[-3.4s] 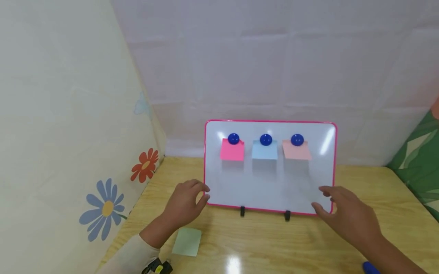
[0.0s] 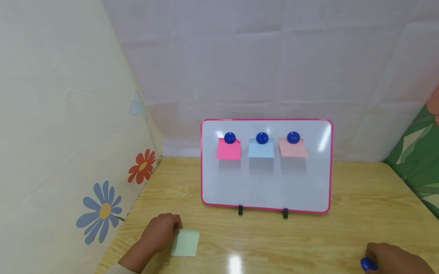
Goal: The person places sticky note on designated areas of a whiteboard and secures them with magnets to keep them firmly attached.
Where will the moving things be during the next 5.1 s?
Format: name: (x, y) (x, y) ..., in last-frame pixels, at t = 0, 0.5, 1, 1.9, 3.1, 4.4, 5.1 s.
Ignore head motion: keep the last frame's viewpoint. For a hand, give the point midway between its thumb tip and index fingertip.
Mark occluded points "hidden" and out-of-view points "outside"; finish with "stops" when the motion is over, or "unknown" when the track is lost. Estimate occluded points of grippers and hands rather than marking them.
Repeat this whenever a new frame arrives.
light green sticky note: (185, 243) (187, 241) (197, 229) (215, 215) (233, 209) (248, 203) (252, 198)
round blue magnet: hidden hidden (364, 249) (346, 224) (331, 214) (315, 205) (306, 201)
left hand: (171, 230) (172, 227) (181, 217) (197, 204) (216, 199) (231, 192) (235, 188)

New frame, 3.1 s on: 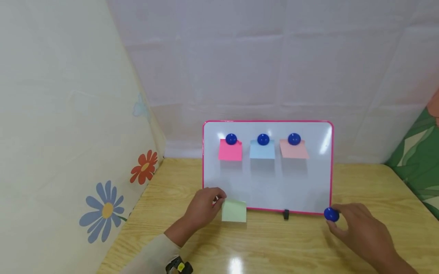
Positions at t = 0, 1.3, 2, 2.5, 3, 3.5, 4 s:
light green sticky note: (234, 210) (249, 204) (253, 199) (256, 197) (259, 194) (260, 192) (261, 190)
round blue magnet: (331, 215) (316, 206) (307, 202) (300, 198) (295, 195) (290, 194) (283, 191)
left hand: (217, 200) (232, 193) (236, 189) (240, 186) (242, 183) (244, 182) (244, 180)
right hand: (322, 218) (307, 208) (298, 204) (293, 200) (287, 197) (282, 195) (275, 193)

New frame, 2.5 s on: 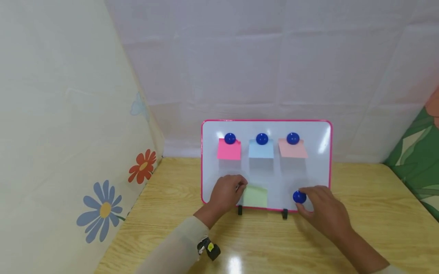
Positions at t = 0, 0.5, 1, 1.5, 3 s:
round blue magnet: (299, 197) (294, 195) (289, 193) (282, 190) (262, 179)
right hand: (292, 199) (286, 196) (281, 195) (274, 192) (254, 180)

